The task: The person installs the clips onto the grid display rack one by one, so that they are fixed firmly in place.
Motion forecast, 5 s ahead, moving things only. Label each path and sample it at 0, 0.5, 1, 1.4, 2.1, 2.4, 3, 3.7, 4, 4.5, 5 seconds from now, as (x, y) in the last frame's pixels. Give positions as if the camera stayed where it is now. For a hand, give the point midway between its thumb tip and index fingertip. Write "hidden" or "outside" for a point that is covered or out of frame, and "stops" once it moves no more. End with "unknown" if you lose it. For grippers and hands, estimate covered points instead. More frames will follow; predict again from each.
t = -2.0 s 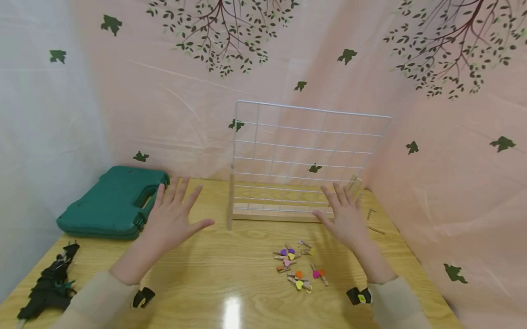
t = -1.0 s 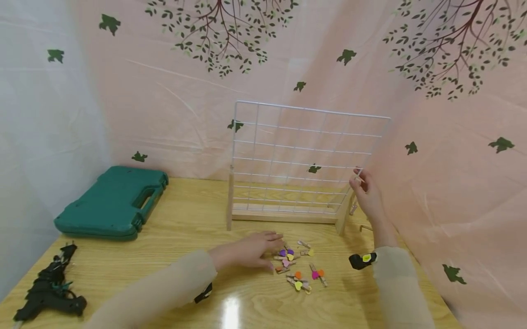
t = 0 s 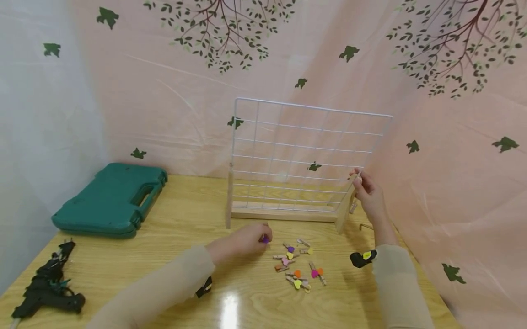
purple heart clip: (265, 239) (247, 199) (226, 159) stops
yellow heart clip: (278, 258) (278, 258) (278, 258) (278, 258) (278, 258) (281, 257) (268, 232) (227, 154) (228, 146) stops
left hand: (270, 243) (247, 194) (221, 155) (225, 156) (279, 236) (286, 259) (272, 234) (221, 151) (222, 142) (222, 140) (271, 201)

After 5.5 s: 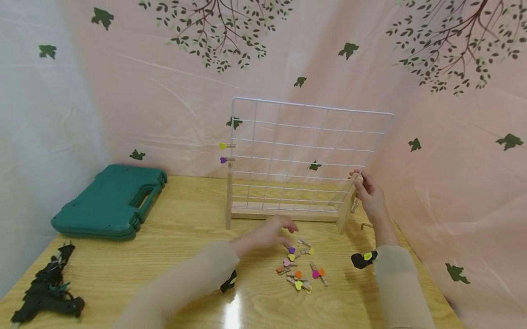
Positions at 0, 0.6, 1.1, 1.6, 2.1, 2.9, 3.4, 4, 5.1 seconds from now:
purple heart clip: (291, 249) (291, 249) (285, 228) (264, 192) (224, 133) (228, 128) stops
orange heart clip: (282, 271) (282, 271) (282, 271) (282, 271) (282, 271) (282, 271) (282, 271) (282, 271) (267, 229)
left hand: (296, 239) (294, 250) (290, 229) (265, 189) (220, 129) (224, 124) (241, 145) (281, 251) (270, 233)

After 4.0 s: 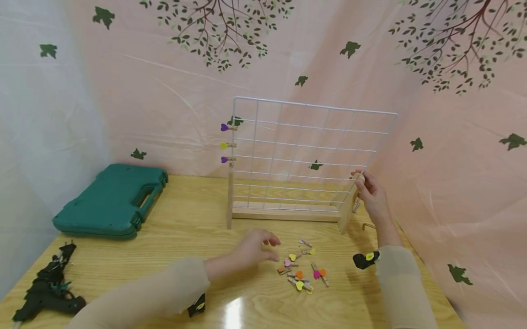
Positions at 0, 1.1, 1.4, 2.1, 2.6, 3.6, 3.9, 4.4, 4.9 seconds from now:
orange heart clip: (283, 271) (268, 229) (253, 184) (224, 104) stops
pink heart clip: (289, 264) (289, 264) (289, 264) (289, 264) (289, 264) (289, 264) (289, 264) (291, 262) (281, 229)
left hand: (281, 251) (271, 233) (251, 183) (218, 99) (224, 102) (287, 244) (289, 261) (291, 263) (283, 227)

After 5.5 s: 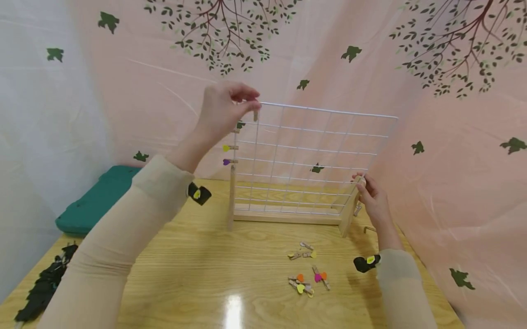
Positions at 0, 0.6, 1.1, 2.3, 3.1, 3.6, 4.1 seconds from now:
pink heart clip: (256, 112) (250, 98) stops
yellow heart clip: (294, 256) (294, 256) (294, 256) (296, 255) (295, 224) (278, 133) (272, 96)
left hand: (261, 103) (255, 84) (264, 99) (295, 256) (294, 222) (283, 125) (276, 81)

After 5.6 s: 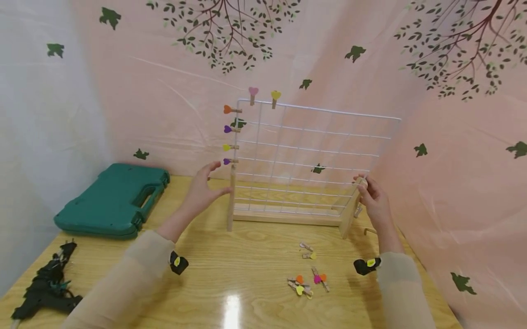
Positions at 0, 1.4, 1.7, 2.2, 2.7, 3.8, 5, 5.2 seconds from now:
pale blue heart clip: (306, 247) (306, 247) (306, 247) (303, 244) (300, 220) (305, 94) (299, 101) (299, 101)
left hand: (227, 175) (238, 186) stops
right hand: (358, 180) (345, 205) (313, 230) (302, 244) (299, 221) (308, 85) (305, 160) (305, 201)

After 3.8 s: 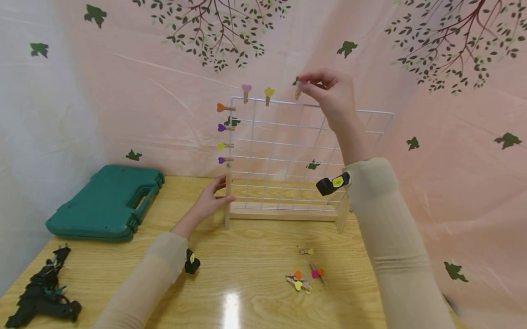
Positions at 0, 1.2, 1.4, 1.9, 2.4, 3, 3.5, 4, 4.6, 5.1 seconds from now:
yellow heart clip: (308, 251) (308, 251) (308, 251) (309, 251) (308, 242) (324, 164) (327, 102) (318, 104) stops
right hand: (301, 82) (300, 157) (301, 198) (307, 247) (308, 241) (325, 158) (333, 92) (320, 96) (321, 126) (299, 222)

